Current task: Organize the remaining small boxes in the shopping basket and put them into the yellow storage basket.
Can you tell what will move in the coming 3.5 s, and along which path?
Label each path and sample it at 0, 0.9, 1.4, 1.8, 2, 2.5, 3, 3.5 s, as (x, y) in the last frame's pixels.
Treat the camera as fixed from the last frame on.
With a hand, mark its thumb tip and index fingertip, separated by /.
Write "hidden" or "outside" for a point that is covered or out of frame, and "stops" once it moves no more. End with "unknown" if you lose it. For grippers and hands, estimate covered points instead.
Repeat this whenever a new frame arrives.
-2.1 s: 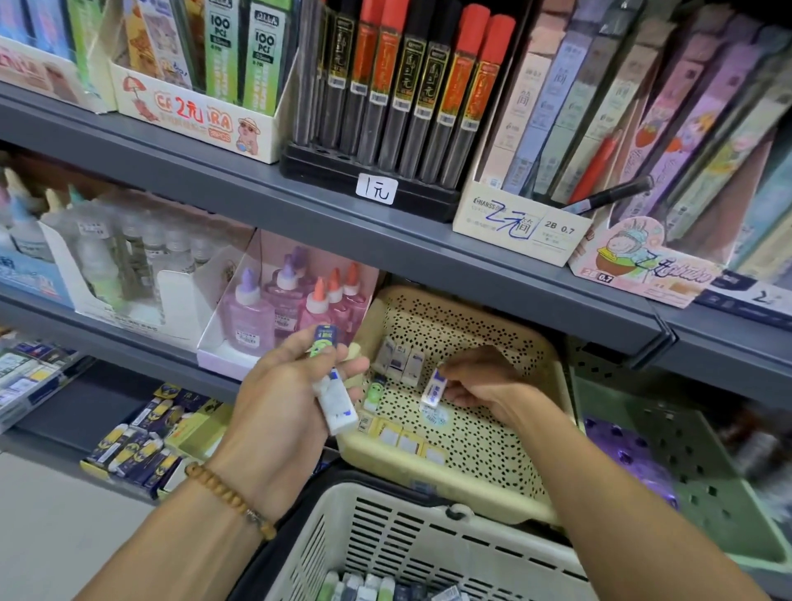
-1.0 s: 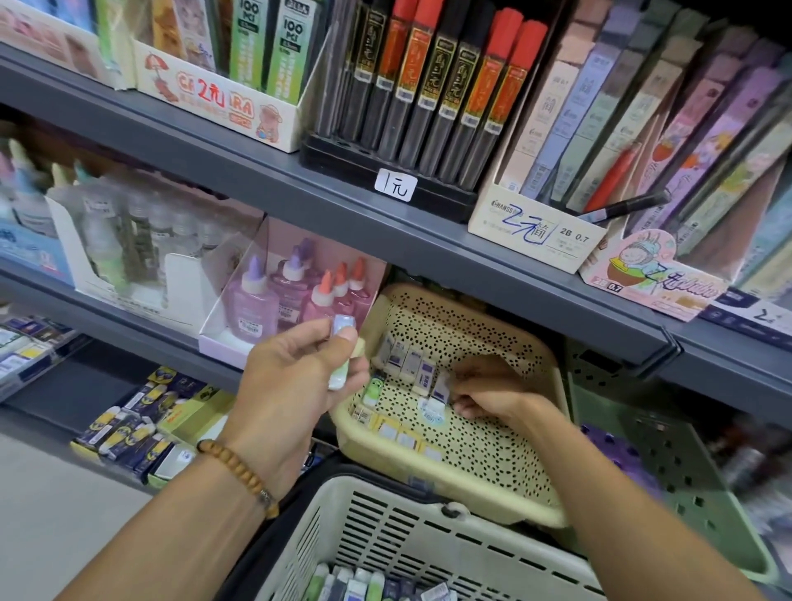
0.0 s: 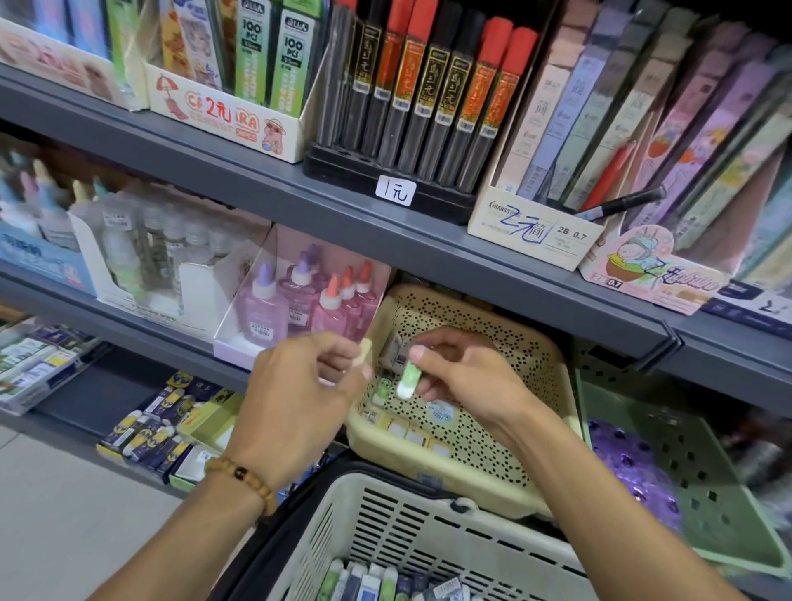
green and navy eraser: (410, 375) (391, 391) stops
bunch of yellow, white and green eraser boxes: hidden hidden hidden outside outside outside outside (392, 593)
handful of white and yellow eraser boxes: hidden hidden outside outside outside outside outside (541, 498)
left hand: (368, 366)/(363, 358) (349, 418)/(355, 402) outside/(381, 555) outside/(395, 575) outside/(414, 586) outside/(414, 592) outside outside/(453, 554)
right hand: (409, 356)/(406, 350) (453, 380)/(444, 377) outside outside outside outside outside (530, 491)/(509, 454)

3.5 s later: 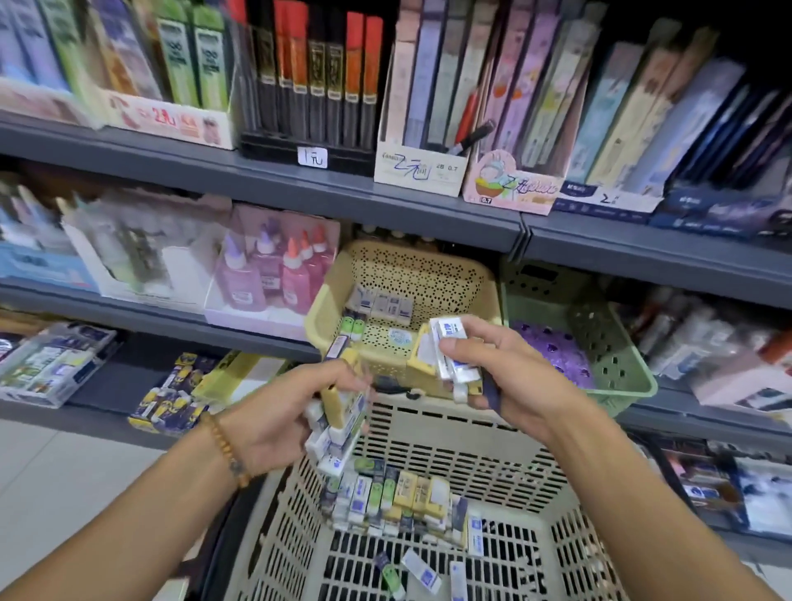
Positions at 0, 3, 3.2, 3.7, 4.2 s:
bunch of yellow, white and green eraser boxes: (337, 409) (308, 308) (303, 300) (303, 300) (310, 303)
handful of white and yellow eraser boxes: (445, 356) (421, 306) (402, 312) (397, 308) hidden
left hand: (373, 406)/(381, 392) (332, 284)/(328, 303) (327, 268)/(339, 273) (323, 271)/(339, 275) (353, 269)/(347, 292)
right hand: (433, 349)/(423, 333) (405, 307)/(406, 296) (379, 313)/(385, 310) (395, 321)/(382, 316) (365, 331)/(385, 339)

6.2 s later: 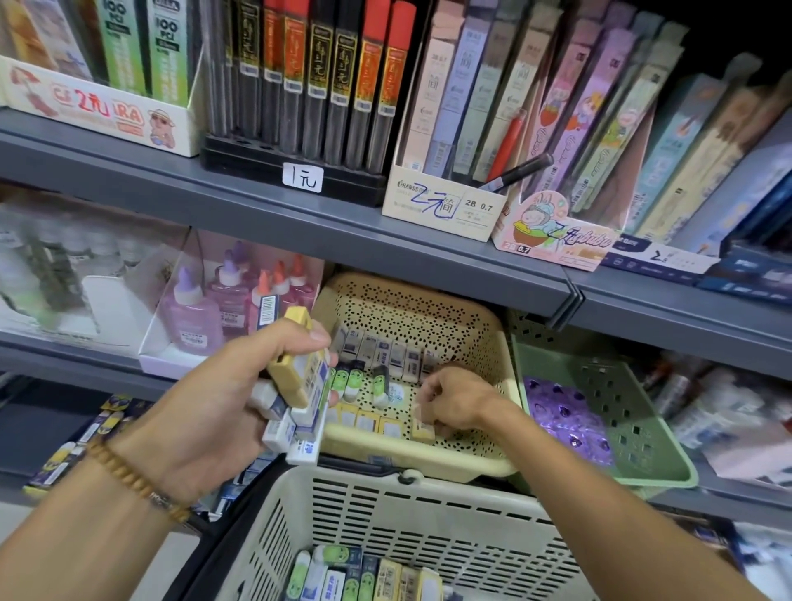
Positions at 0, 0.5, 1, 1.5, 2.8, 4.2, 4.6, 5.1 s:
bunch of yellow, white and green eraser boxes: (295, 388) (290, 381) (291, 380) (341, 379) (263, 359) (287, 365) (338, 406) (374, 470)
left hand: (324, 356)/(344, 347) (316, 349)/(334, 341) (319, 338)/(330, 335) (325, 312)/(349, 333) (275, 306)/(278, 315) (298, 315)/(314, 324) (358, 384)/(385, 380) (395, 441)/(422, 445)
right hand: (417, 411)/(416, 413) (372, 373)/(382, 366) (377, 357)/(376, 362) (386, 400)/(380, 354) (369, 358)/(371, 323) (396, 375)/(390, 364) (384, 338)/(376, 349) (399, 340)/(386, 352)

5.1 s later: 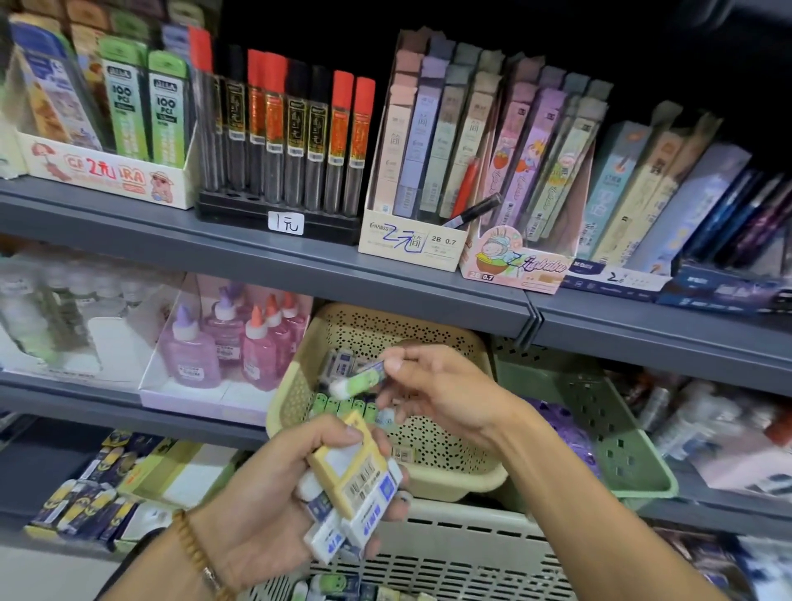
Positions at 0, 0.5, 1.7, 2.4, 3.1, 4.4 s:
bunch of yellow, white and green eraser boxes: (351, 486) (287, 422) (299, 413) (266, 404) (271, 404) (259, 402)
green and navy eraser: (359, 380) (387, 412) hidden (365, 416) (365, 416) hidden
small white and blue eraser box: hidden (285, 464) (299, 447) (270, 434) (276, 433) (258, 416)
left hand: (369, 458)/(398, 461) (285, 365)/(324, 377) (303, 370)/(328, 362) (271, 363)/(287, 350) (284, 372)/(293, 348) (277, 395)/(269, 347)
right hand: (381, 365)/(368, 376) (396, 401)/(394, 407) (330, 413)/(327, 379) (377, 354)/(372, 360) (329, 338)/(326, 352) (359, 426)/(356, 430)

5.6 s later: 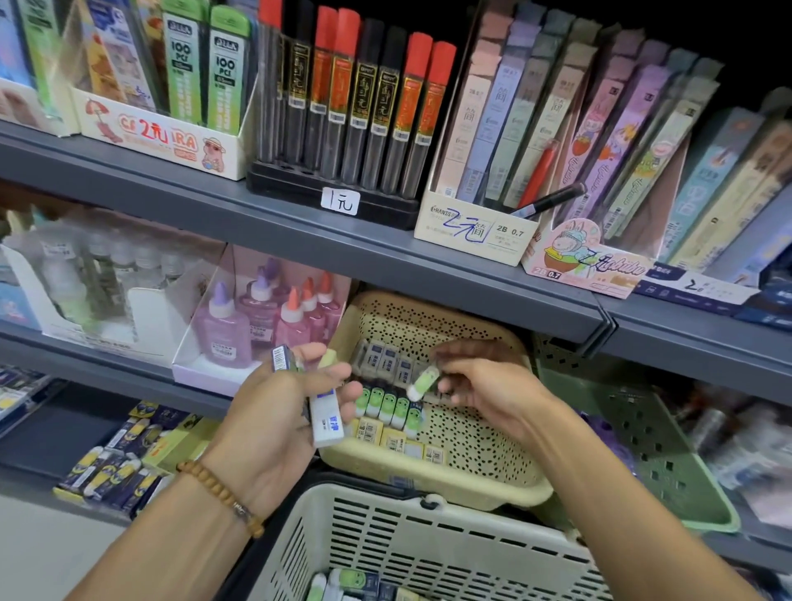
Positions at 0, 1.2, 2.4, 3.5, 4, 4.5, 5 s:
bunch of yellow, white and green eraser boxes: (316, 397) (320, 378) (341, 398) hidden hidden hidden hidden
small white and blue eraser box: (325, 415) (406, 368) hidden hidden hidden hidden hidden
green and navy eraser: hidden hidden (342, 381) (398, 391) (453, 424) stops
left hand: (342, 377)/(334, 347) (349, 355)/(340, 349) (364, 382)/(369, 371) (392, 388)/(384, 383) (420, 457)/(405, 442) (422, 456)/(406, 442) (414, 589)/(422, 567)
right hand: (439, 370)/(427, 360) (404, 375)/(405, 350) (372, 370)/(368, 371) (407, 378)/(400, 375) (460, 411)/(449, 407) (462, 397)/(455, 406) (563, 490)/(545, 495)

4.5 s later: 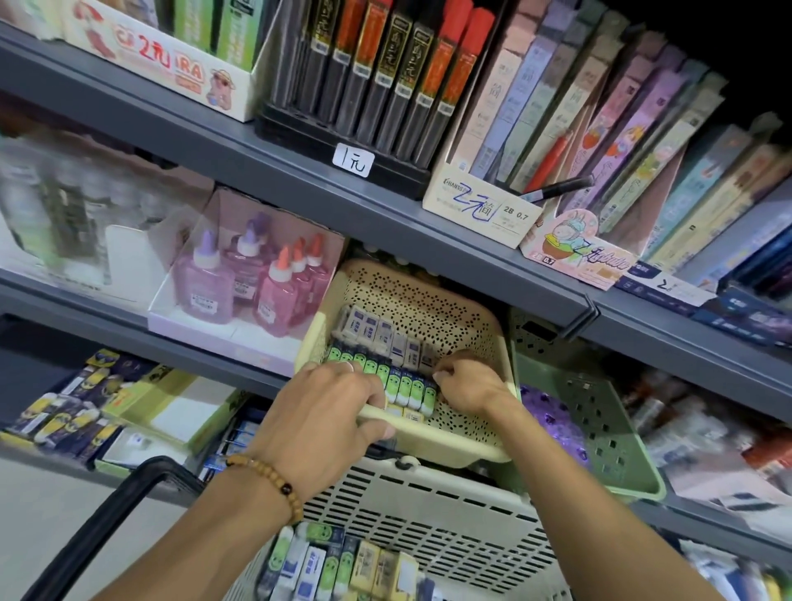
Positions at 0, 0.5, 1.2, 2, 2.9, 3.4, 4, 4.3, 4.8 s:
bunch of mostly yellow eraser boxes: hidden hidden (330, 571) (344, 584) outside outside outside (386, 549) (273, 381)
handful of mixed small eraser boxes: hidden outside (409, 577) outside (478, 600) outside (506, 592) (520, 509) (394, 339)
left hand: (406, 419)/(391, 406) (388, 537)/(398, 519) outside/(329, 528) outside/(357, 547) outside/(435, 570) outside (436, 590)/(428, 569) (406, 529)/(402, 510) (292, 363)/(302, 351)
right hand: (440, 370)/(431, 378) (532, 456)/(518, 459) (387, 563)/outside (436, 600)/(440, 592) outside/(434, 568) outside/(441, 560) (462, 561)/(452, 555) (462, 479)/(478, 484) (365, 342)/(372, 344)

